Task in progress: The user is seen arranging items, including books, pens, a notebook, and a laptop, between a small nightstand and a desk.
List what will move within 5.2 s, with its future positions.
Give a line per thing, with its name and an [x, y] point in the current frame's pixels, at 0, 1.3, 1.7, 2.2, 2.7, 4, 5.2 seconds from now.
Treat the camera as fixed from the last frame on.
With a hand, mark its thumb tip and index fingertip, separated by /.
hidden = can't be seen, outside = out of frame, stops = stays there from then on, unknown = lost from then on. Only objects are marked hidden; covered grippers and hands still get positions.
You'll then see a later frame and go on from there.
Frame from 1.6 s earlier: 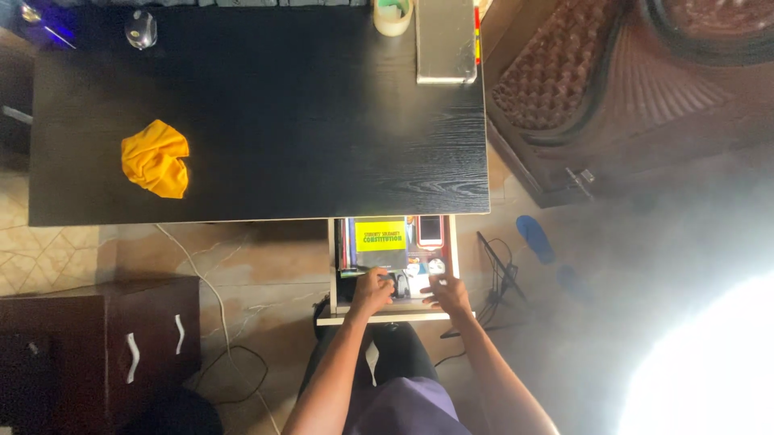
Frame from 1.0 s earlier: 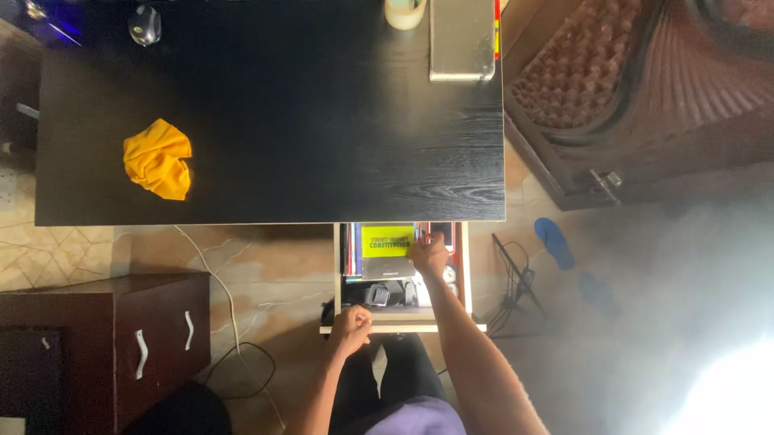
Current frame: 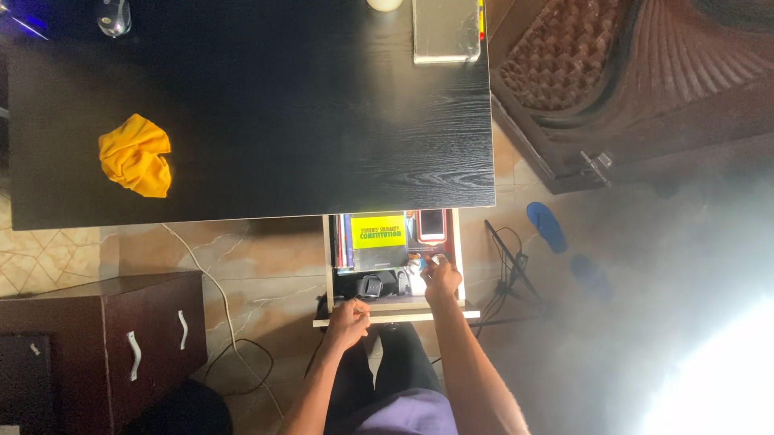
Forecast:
light wooden desk drawer: [394, 266] [394, 266] [394, 266] [394, 266] [394, 266] [397, 262] [393, 245]
left hand: [367, 312]/[369, 309] [387, 285]/[400, 274] [374, 272]/[406, 261] [382, 272]/[403, 257] [391, 294]/[403, 249] [331, 293]/[315, 276] [320, 271]/[316, 279]
right hand: [440, 255]/[437, 255] [447, 248]/[445, 248] [443, 246]/[441, 247] [442, 256]/[438, 252] [444, 268]/[436, 264] [454, 276]/[451, 282] [462, 251]/[466, 261]

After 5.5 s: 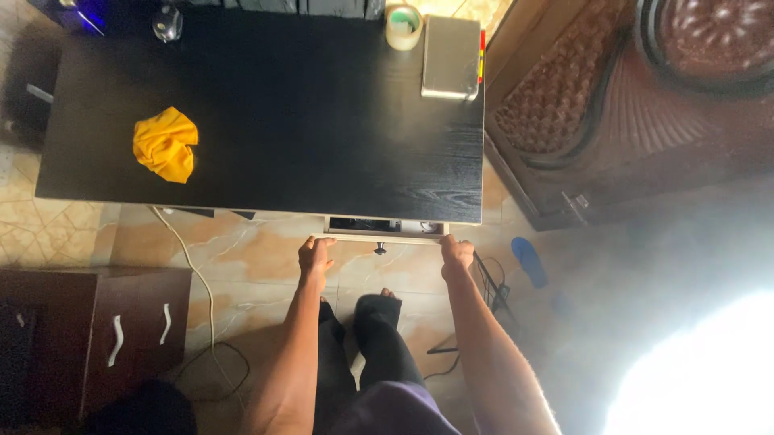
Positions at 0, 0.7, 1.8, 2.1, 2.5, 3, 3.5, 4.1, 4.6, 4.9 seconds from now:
black laptop with white sticker: [16, 356] [16, 356] [16, 356] [16, 356] [16, 356] [48, 414] [64, 392] [58, 390] [1, 428] outside
left hand: [332, 239]/[315, 236] [347, 220]/[328, 207] [189, 393]/[196, 388] [163, 413]/[166, 409] outside [144, 405]/[145, 403] [123, 391]/[126, 401] [118, 392]/[131, 397] [94, 414]/[119, 411] outside
right hand: [443, 239]/[453, 244] [467, 213]/[459, 206] [174, 369]/[182, 365] [149, 406]/[158, 401] [138, 386]/[145, 382] [139, 343]/[145, 343] [139, 329]/[148, 323] [134, 329]/[151, 316] [99, 346]/[111, 321] [66, 340]/[111, 320]

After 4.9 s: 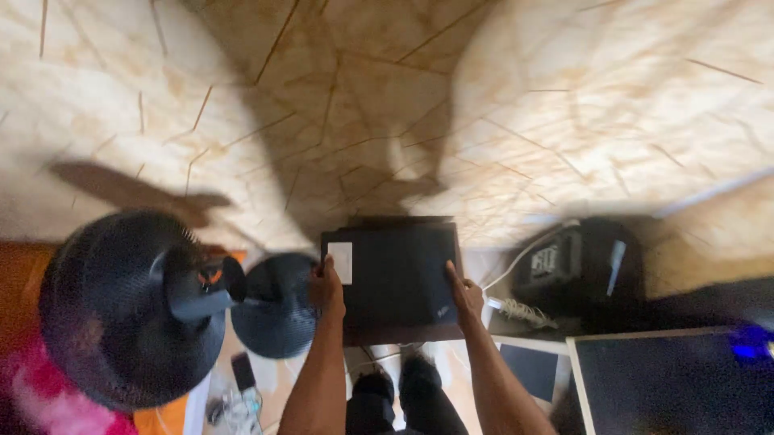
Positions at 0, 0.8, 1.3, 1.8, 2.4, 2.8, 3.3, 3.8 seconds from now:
black laptop with white sticker: [389, 275] outside outside outside outside outside outside outside
left hand: [333, 256]/[329, 269] [558, 356]/[532, 354] outside outside outside/[724, 420] outside/[719, 426] outside outside
right hand: [449, 265]/[456, 284] outside outside outside outside outside outside outside

